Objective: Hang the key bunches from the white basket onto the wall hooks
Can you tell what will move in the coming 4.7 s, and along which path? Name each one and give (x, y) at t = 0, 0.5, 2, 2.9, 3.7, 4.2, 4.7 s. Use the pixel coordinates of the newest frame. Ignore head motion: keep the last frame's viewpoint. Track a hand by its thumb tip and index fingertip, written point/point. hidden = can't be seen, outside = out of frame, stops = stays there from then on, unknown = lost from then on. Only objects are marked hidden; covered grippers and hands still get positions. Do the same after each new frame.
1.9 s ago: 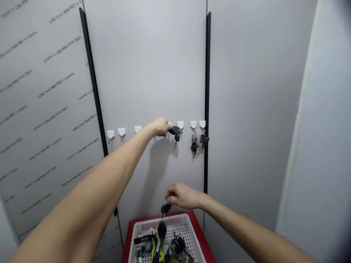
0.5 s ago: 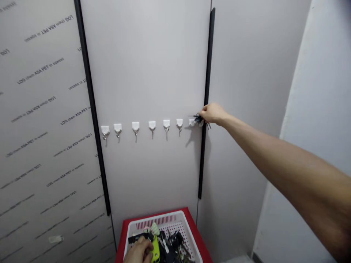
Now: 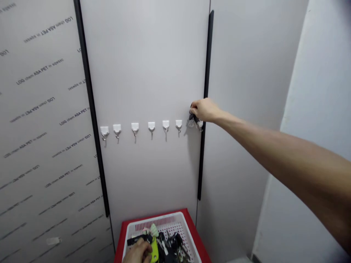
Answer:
black lanyard keychain with lime-green tag: (154, 248) (154, 248) (154, 248) (149, 253) (141, 242) (109, 194) (108, 173)
bunch of small black-headed keys: (195, 119) (205, 125) hidden hidden hidden hidden hidden
right hand: (194, 110)/(194, 111) (207, 118)/(207, 122) (160, 164)/(160, 188) (149, 229)/(150, 232) (138, 216)/(134, 217) (110, 167)/(108, 166) (104, 147)/(103, 152)

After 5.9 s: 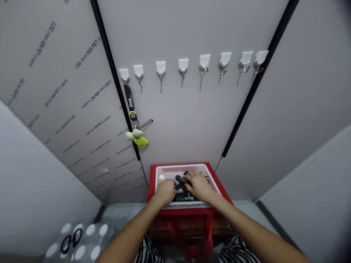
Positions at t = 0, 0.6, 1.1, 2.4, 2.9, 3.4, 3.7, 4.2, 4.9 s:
black fob with braided strap: (180, 183) (179, 180) (175, 178) (147, 115) (146, 119) stops
key bunch with silver clip: hidden hidden hidden hidden hidden hidden (192, 180) (186, 163) (163, 104)
left hand: (175, 190)/(177, 187) (175, 184)/(178, 180) (174, 171)/(174, 165) unknown
right hand: (186, 184)/(183, 180) (180, 184)/(176, 179) (175, 173)/(170, 168) (147, 97)/(147, 108) (199, 180)/(196, 179) (206, 181)/(202, 178) (202, 186)/(198, 180) (187, 160)/(185, 163) (157, 85)/(157, 95)

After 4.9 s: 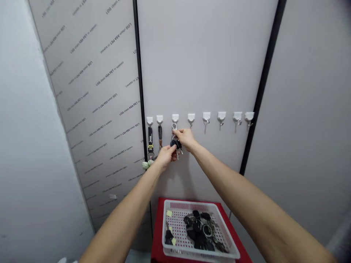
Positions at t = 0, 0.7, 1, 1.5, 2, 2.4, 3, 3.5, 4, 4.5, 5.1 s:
key bunch with gold charm: hidden hidden (186, 221) (188, 227) (193, 223) (197, 215) (196, 191) (192, 143) (189, 145) stops
left hand: (178, 145)/(178, 150) (172, 223)/(162, 223) (185, 226)/(182, 224) (184, 232)/(187, 222) (186, 226)/(189, 215) (193, 211)/(196, 212) (192, 172)/(192, 172) (190, 140)/(190, 138) (183, 203)/(184, 199) (181, 224)/(183, 224) (189, 206)/(189, 203)
right hand: (173, 131)/(172, 136) (206, 226)/(202, 221) (193, 221)/(187, 212) (196, 232)/(191, 223) (195, 213)/(196, 213) (207, 192)/(207, 193) (194, 173)/(191, 176) (193, 124)/(195, 126) (197, 186)/(193, 183) (196, 222)/(191, 216) (191, 208)/(190, 213)

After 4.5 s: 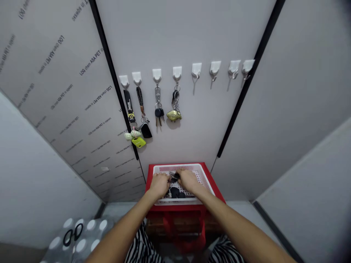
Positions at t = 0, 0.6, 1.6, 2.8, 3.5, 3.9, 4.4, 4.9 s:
ring of black-headed keys: (174, 177) (175, 177) (195, 90) (193, 97) stops
bunch of small black-headed keys: hidden hidden (198, 183) (189, 182) (191, 158) (212, 107) (213, 87) (211, 91)
left hand: (168, 182)/(170, 182) (175, 168)/(175, 165) (196, 94)/(196, 84) (174, 191)/(178, 186) (185, 154)/(182, 147) (207, 111)/(210, 105) (207, 101)/(208, 92) (156, 185)/(162, 179)
right hand: (182, 179)/(177, 175) (177, 169)/(175, 173) (200, 74)/(198, 79) (194, 187)/(186, 180) (195, 155)/(190, 155) (216, 98)/(213, 98) (221, 76)/(216, 77) (179, 183)/(175, 180)

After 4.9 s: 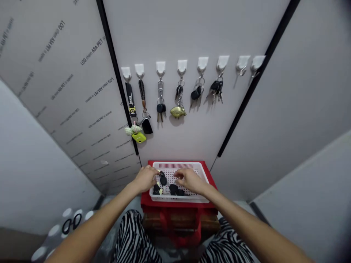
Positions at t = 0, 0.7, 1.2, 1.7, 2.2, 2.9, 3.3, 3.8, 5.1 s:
keys with two oval black heads: (163, 178) (169, 173) (176, 158) (240, 85) (235, 90) stops
bunch of large black-headed keys: (176, 190) (176, 190) (176, 190) (176, 190) (176, 190) (184, 182) (184, 171) (249, 108) (257, 88)
left hand: (155, 180)/(161, 175) (162, 172)/(166, 169) (177, 151)/(178, 153) (236, 100)/(238, 89) (197, 140)/(199, 133) (180, 185)/(182, 185) (180, 168)/(177, 172) (185, 172)/(184, 170) (187, 191)/(184, 189)
right hand: (177, 180)/(174, 176) (177, 177)/(174, 174) (181, 153)/(179, 156) (250, 73)/(250, 78) (246, 92)/(243, 88) (187, 187)/(186, 185) (185, 171)/(181, 171) (245, 106)/(244, 107) (236, 170)/(230, 169)

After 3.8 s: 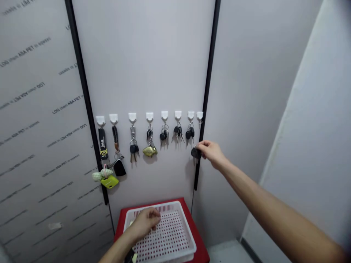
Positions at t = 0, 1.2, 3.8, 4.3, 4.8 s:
bunch of large black-headed keys: (196, 153) (201, 132) stops
left hand: (160, 220)/(160, 218) (163, 248)/(161, 247) unknown
right hand: (198, 147)/(197, 148) (205, 207)/(201, 206) unknown

